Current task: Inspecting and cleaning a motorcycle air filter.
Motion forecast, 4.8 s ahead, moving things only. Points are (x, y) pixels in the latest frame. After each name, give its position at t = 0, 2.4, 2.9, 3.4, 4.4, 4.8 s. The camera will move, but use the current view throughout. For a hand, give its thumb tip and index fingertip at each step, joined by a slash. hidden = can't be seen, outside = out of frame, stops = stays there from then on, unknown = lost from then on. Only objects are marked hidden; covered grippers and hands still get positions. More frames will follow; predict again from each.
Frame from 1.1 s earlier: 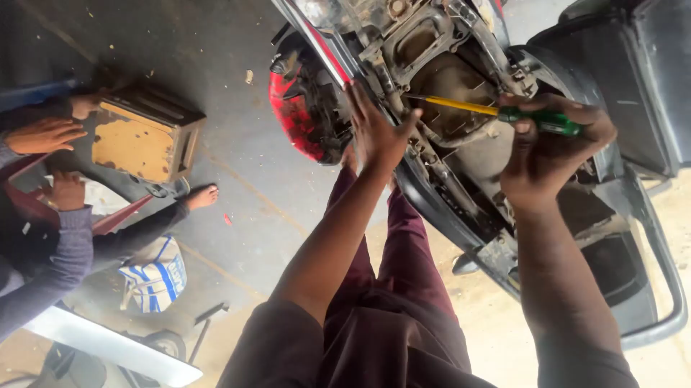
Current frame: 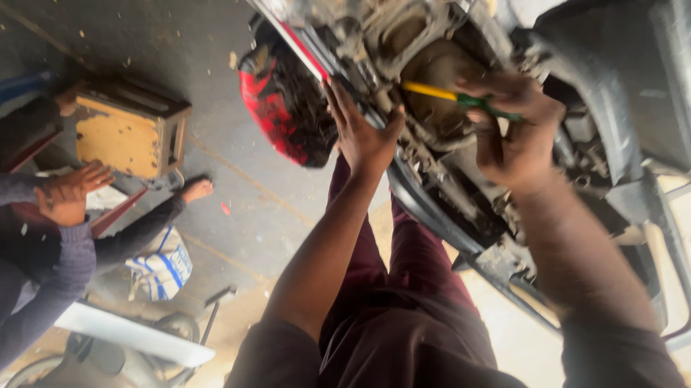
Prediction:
green-handled screwdriver with yellow shaft: (459, 98) (409, 115) (398, 105) (384, 93) (367, 88) (355, 93)
left hand: (400, 111)/(330, 80) (377, 73)/(366, 60) (386, 76)/(362, 65) (374, 71)/(322, 78) unknown
right hand: (478, 103)/(502, 98) (457, 96)/(457, 97) unknown

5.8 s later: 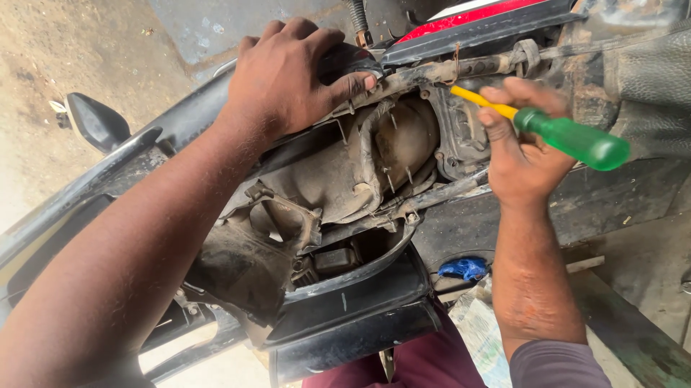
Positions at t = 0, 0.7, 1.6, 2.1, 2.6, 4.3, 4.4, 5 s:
green-handled screwdriver with yellow shaft: (521, 117) (532, 104) (520, 115) (580, 226) (552, 223) (528, 206) (511, 203) (527, 208)
right hand: (485, 111)/(511, 86) (493, 101)/(513, 75) (481, 107)/(502, 84) (545, 207)/(583, 201) (518, 211)/(562, 204) (618, 255)/(575, 259) (615, 250)/(572, 261) (485, 225)/(517, 193)

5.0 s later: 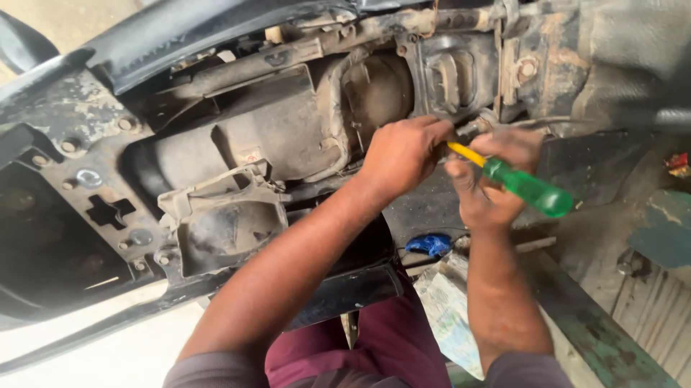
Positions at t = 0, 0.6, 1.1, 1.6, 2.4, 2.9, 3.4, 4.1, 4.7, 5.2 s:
green-handled screwdriver with yellow shaft: (489, 166) (492, 163) (502, 183) (489, 179) (490, 182) (493, 179) (487, 181) outside outside outside
dusty molded plastic cover: (225, 219) (223, 203) (195, 171) (195, 166) (193, 159) stops
left hand: (438, 148)/(450, 135) (292, 243)/(308, 198) (224, 258)/(223, 228) (224, 247)/(226, 215) (371, 244)/(381, 214) (379, 236)/(389, 209) (442, 186)/(449, 145) (533, 43)/outside (533, 57)/(528, 21) (531, 59)/(526, 22)
right hand: (447, 181)/(482, 151) (458, 151)/(477, 141) (457, 171)/(479, 157) (455, 161)/(473, 153) (449, 170)/(471, 157) (467, 170)/(483, 153) (464, 163)/(474, 155) outside outside outside

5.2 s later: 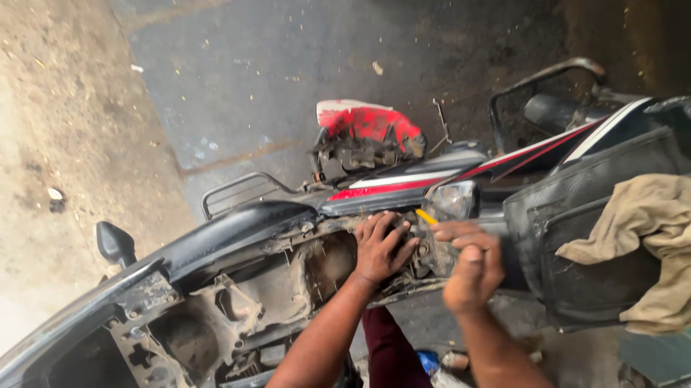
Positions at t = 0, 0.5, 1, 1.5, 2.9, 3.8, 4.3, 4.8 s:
green-handled screwdriver with yellow shaft: (434, 223) (427, 220) (435, 223) (442, 225) (443, 233) (447, 220) (446, 229) (448, 233)
left hand: (416, 241)/(407, 223) (414, 241)/(404, 225) (418, 224)/(430, 197) (422, 227)/(424, 215) (421, 221)/(433, 210) (391, 244)/(399, 229) (389, 240)/(387, 228) (389, 241)/(385, 229)
right hand: (467, 248)/(455, 241) (447, 255)/(444, 261) (422, 220)/(427, 230) (448, 202)/(435, 203) (463, 223)/(454, 223) (431, 221)/(440, 210) (430, 225)/(443, 216) (429, 228)/(439, 223)

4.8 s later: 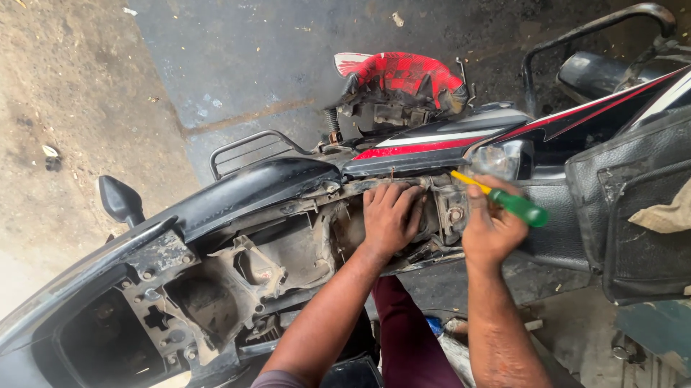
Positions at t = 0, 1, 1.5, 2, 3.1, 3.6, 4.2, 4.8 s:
green-handled screwdriver with yellow shaft: (491, 193) (499, 190) (572, 271) (559, 340) (517, 291) (507, 289) (492, 281) (509, 301)
left hand: (421, 201)/(418, 188) (421, 204)/(419, 192) (419, 214)/(412, 190) (448, 272)/(441, 248) (455, 246)/(433, 246) (456, 247)/(435, 245) (445, 252)/(456, 232) (476, 273)/(485, 263)
right hand: (470, 187)/(482, 182) (482, 190)/(500, 178) (549, 251)/(581, 246) (569, 353)/(630, 365) (510, 295)/(547, 307) (486, 297)/(523, 298) (515, 317)/(502, 310) (549, 320)/(528, 316)

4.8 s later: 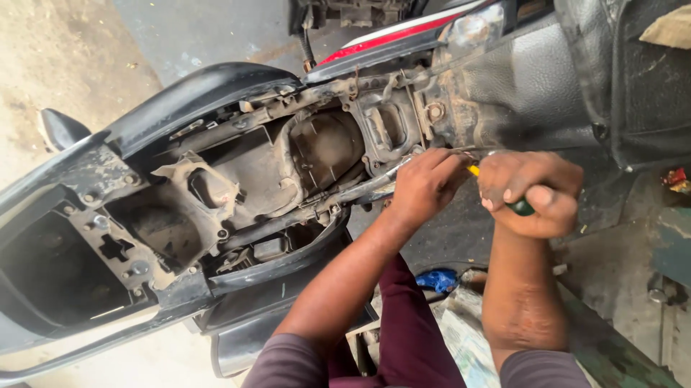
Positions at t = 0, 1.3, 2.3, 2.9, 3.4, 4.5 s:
green-handled screwdriver with yellow shaft: (491, 183) (485, 172) (477, 176) (494, 169) (490, 170) (497, 170)
left hand: (463, 177)/(470, 160) (459, 179)/(465, 125) (395, 148)/(381, 122) (407, 172)/(401, 153) (449, 219)/(449, 198) (374, 124)/(363, 115)
right hand: (539, 194)/(516, 199) (469, 174)/(491, 156) (464, 178)/(472, 160) (477, 165)/(480, 155) (469, 168)/(481, 154) (467, 172)/(479, 156)

